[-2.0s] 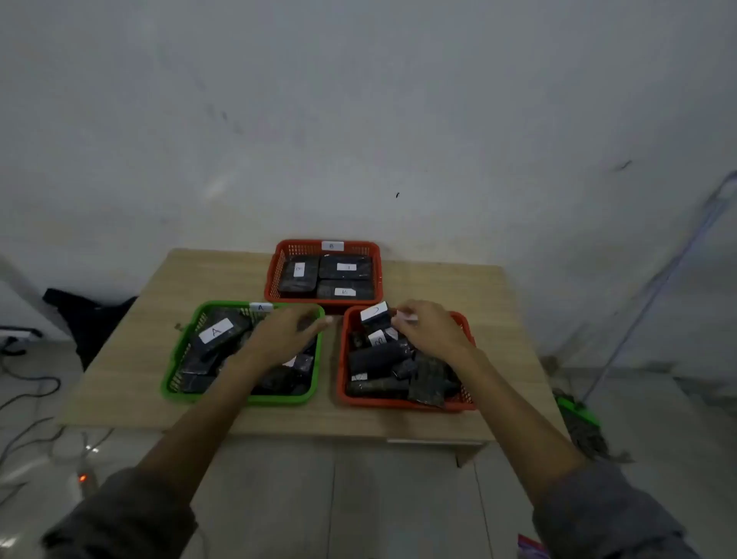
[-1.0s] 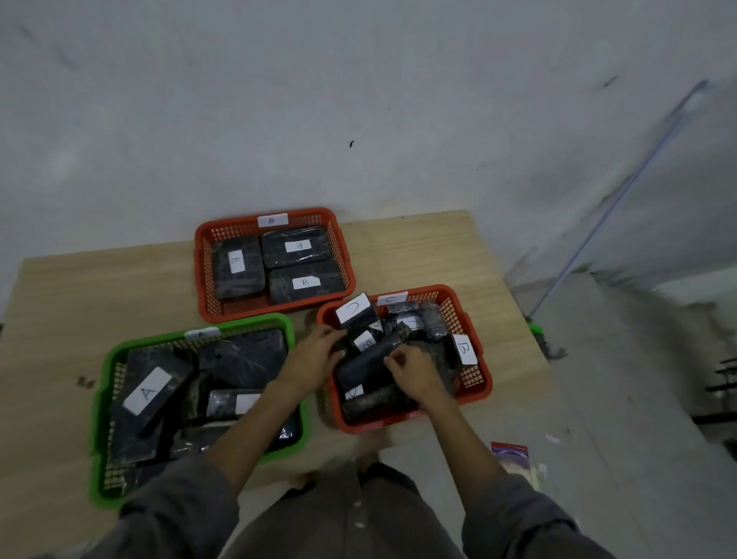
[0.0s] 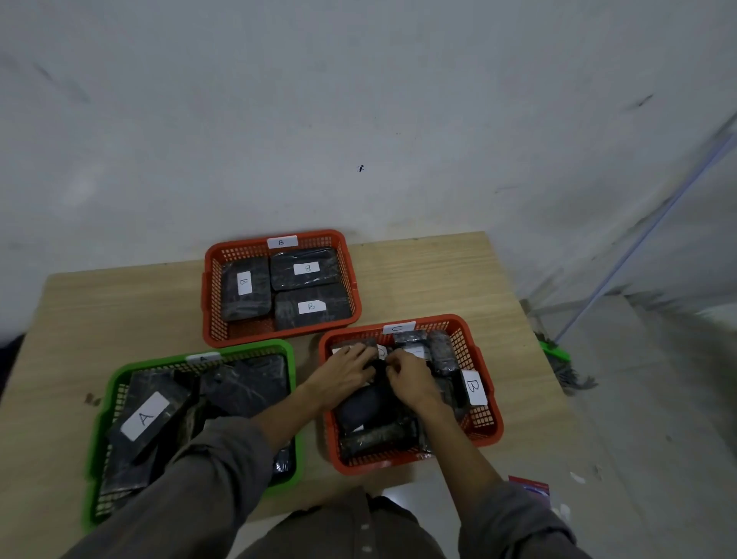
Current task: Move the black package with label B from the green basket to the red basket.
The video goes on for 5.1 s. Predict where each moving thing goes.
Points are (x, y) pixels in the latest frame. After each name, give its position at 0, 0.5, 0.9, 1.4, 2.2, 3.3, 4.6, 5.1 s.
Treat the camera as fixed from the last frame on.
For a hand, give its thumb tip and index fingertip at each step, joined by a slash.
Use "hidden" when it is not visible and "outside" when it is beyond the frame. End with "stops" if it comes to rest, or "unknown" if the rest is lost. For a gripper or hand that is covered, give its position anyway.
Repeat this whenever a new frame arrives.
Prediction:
small black package labeled B: (369, 368) (369, 370) (368, 371) (330, 339) (309, 292) (333, 247) stops
black box package labeled C: (349, 352) (360, 353) (355, 337) stops
left hand: (359, 378)/(368, 373) (367, 372)/(382, 365) (363, 368)/(377, 351) (339, 345)/(335, 333) (310, 293)/(305, 297) (331, 250)/(328, 255) (428, 378)/(432, 365) (452, 362)/(448, 357)
right hand: (391, 365)/(387, 359) (402, 376)/(400, 370) (399, 366)/(398, 364) (346, 340)/(344, 336) (332, 298)/(329, 291) (350, 283)/(347, 281) (463, 397)/(473, 391) (460, 391)/(486, 385)

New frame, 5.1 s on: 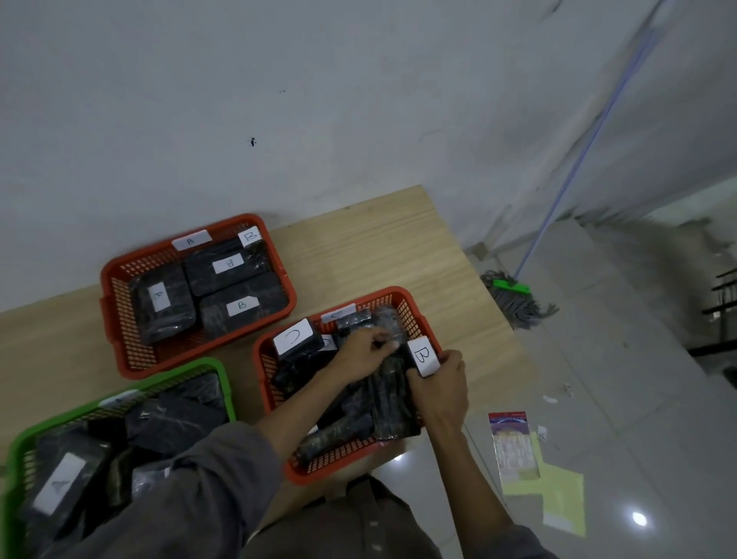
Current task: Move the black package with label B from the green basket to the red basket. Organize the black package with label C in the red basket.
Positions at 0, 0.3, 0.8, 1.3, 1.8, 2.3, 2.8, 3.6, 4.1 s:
black box package with large B label: (423, 356) (386, 330) (247, 282) (225, 256) (230, 247) (226, 245) (225, 245) stops
left hand: (397, 342)/(394, 336) (372, 320)/(371, 313) (229, 285)/(230, 290) (203, 255)/(207, 259) (217, 250)/(216, 246) (216, 251)/(213, 251) (215, 252)/(212, 251) (232, 269)/(226, 268) (297, 348)/(279, 329)
right hand: (410, 371)/(435, 359) (382, 352)/(392, 320) (280, 312)/(289, 280) (234, 272)/(237, 258) (236, 261)/(238, 249) (242, 261)/(242, 239) (227, 252)/(238, 237) (259, 260)/(257, 252) (326, 323)/(319, 321)

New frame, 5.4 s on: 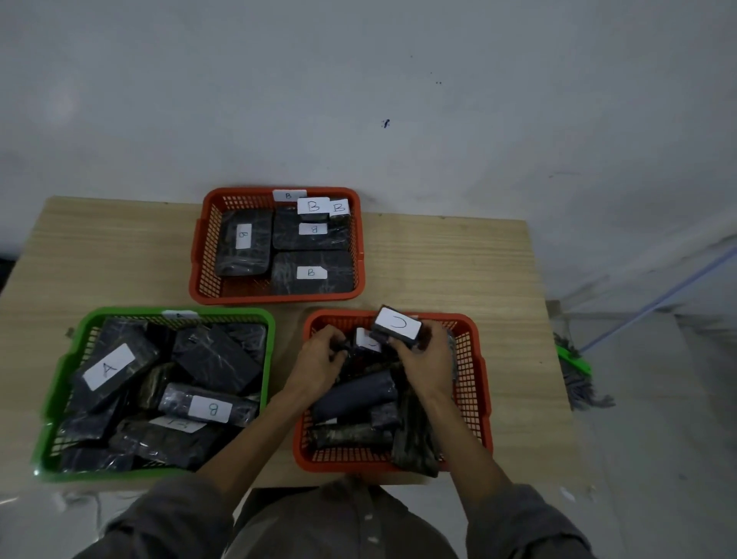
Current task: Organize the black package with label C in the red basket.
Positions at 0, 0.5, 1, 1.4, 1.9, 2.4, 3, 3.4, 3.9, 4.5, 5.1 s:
black box package labeled C: (397, 326) (443, 340) (438, 338) (441, 343) stops
black wrapped package labeled C: (365, 341) (367, 343) (358, 349) (348, 348) (343, 348) (346, 333) (339, 343) (341, 354) (339, 345) (338, 359) hidden
glossy black package labeled C: hidden hidden hidden hidden hidden hidden hidden (377, 378) (379, 365) (387, 364) (399, 377)
left hand: (342, 353)/(343, 344) (347, 358)/(340, 334) (343, 362)/(334, 345) (347, 358)/(348, 339) (319, 346)/(323, 334) (328, 330)/(328, 326) (327, 335)/(328, 327) (332, 343)/(335, 327) (328, 327)/(331, 321) (334, 361)/(343, 337) (379, 354)/(388, 324)
right hand: (389, 340)/(412, 325) (425, 355)/(472, 338) (413, 355)/(426, 342) (368, 331)/(372, 333) (368, 341)/(372, 338) (375, 323)/(372, 324) (377, 383)/(380, 370) (394, 393)/(388, 357) (379, 359)/(384, 353) (395, 349)/(391, 356) (404, 367)/(409, 364)

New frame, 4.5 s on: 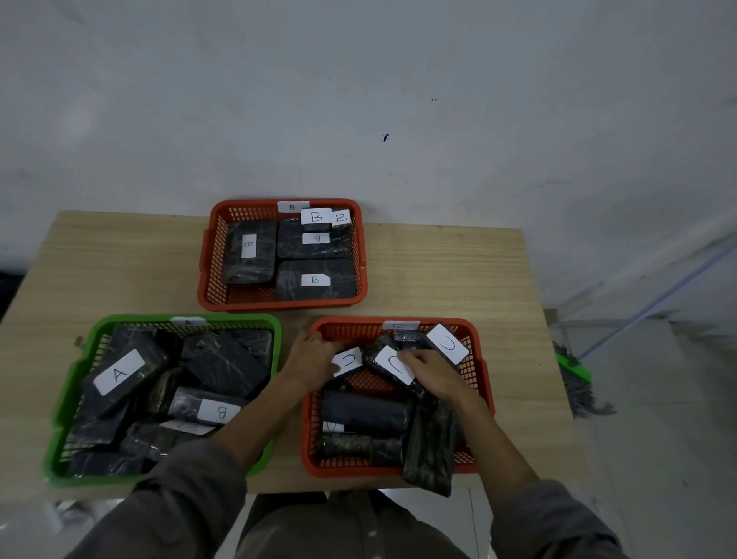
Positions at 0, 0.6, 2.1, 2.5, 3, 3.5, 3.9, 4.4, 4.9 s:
black box package labeled C: (446, 346) (446, 346) (446, 346) (453, 346) (423, 349) (382, 345) (391, 344) stops
black wrapped package labeled C: (344, 362) hidden (350, 343) (338, 338) stops
glossy black package labeled C: (393, 364) (403, 377) (389, 385) stops
grayish wrapped package labeled C: (446, 366) (446, 366) (446, 366) (446, 366) (446, 366) (446, 366) (443, 351) (454, 346) (433, 339)
left hand: (339, 364)/(348, 341) (383, 357)/(392, 328) (334, 348)/(342, 332) (394, 340)/(393, 332) (390, 378)/(394, 365) (375, 351)/(375, 328) (396, 322)/(398, 316) (419, 324)/(419, 311) (411, 324)/(412, 320)
right hand: (399, 351)/(395, 358) (408, 369)/(413, 366) (392, 385)/(393, 356) (460, 360)/(475, 335) (429, 366)/(433, 332) (398, 362)/(403, 326) (428, 372)/(456, 343) (477, 347)/(456, 350) (447, 330)/(433, 342)

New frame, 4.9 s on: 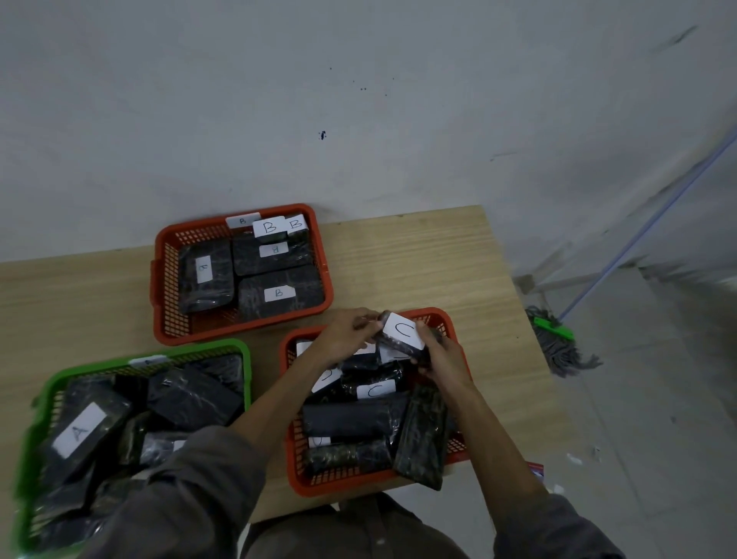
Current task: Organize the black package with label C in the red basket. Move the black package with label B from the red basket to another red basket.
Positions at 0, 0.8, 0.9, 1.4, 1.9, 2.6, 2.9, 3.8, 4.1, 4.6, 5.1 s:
grayish wrapped package labeled C: (404, 334) (426, 354) stops
small wrapped package labeled C: (393, 353) (393, 353) (393, 353) (389, 344) (395, 329) (337, 335) (344, 339) (392, 353) (393, 348) stops
long flat black package labeled B: (352, 417) (352, 417) (352, 417) (352, 417) (352, 417) (352, 417) (352, 417) (352, 417) (356, 417) (350, 386) (331, 370)
left hand: (380, 323)/(381, 319) (365, 341)/(366, 321) (361, 342)/(360, 329) (346, 348)/(352, 343) (374, 315)/(381, 324) (333, 338)/(333, 319) (341, 341)/(346, 323) (349, 400)/(346, 384) (339, 431)/(339, 398) (338, 407)/(329, 385) (287, 369)/(291, 359)
right hand: (415, 324)/(405, 338) (438, 355)/(445, 364) (437, 350)/(443, 351) (390, 353)/(395, 335) (403, 339)/(402, 327) (354, 339)/(348, 323) (354, 343)/(350, 328) (399, 351)/(403, 339) (401, 359)/(403, 344) (363, 366)/(360, 372) (362, 379)/(355, 365)

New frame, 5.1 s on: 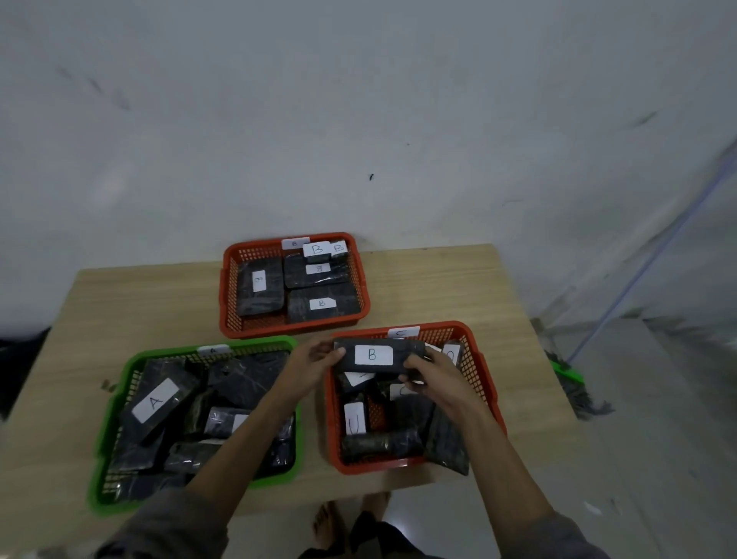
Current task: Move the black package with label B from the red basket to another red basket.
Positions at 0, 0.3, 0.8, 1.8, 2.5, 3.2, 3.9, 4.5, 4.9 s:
long flat black package labeled B: (378, 355) (364, 327) (341, 290) (346, 282) stops
slim glossy package labeled B: (381, 444) (381, 444) (381, 444) (381, 444) (381, 444) (381, 440) (382, 376) (363, 336) (330, 306)
left hand: (343, 349)/(345, 343) (336, 338)/(340, 335) (337, 309)/(335, 310) (348, 292)/(339, 289) (375, 401)/(376, 392) (371, 441)/(375, 431) (374, 381)/(371, 367) (351, 341)/(354, 339) (332, 316)/(329, 315)
right hand: (404, 362)/(398, 352) (384, 326)/(392, 318) (352, 296)/(356, 290) (372, 291)/(373, 291) (416, 375)/(414, 375) (386, 444)/(384, 431) (389, 374)/(386, 362) (380, 329)/(383, 324) (348, 311)/(348, 304)

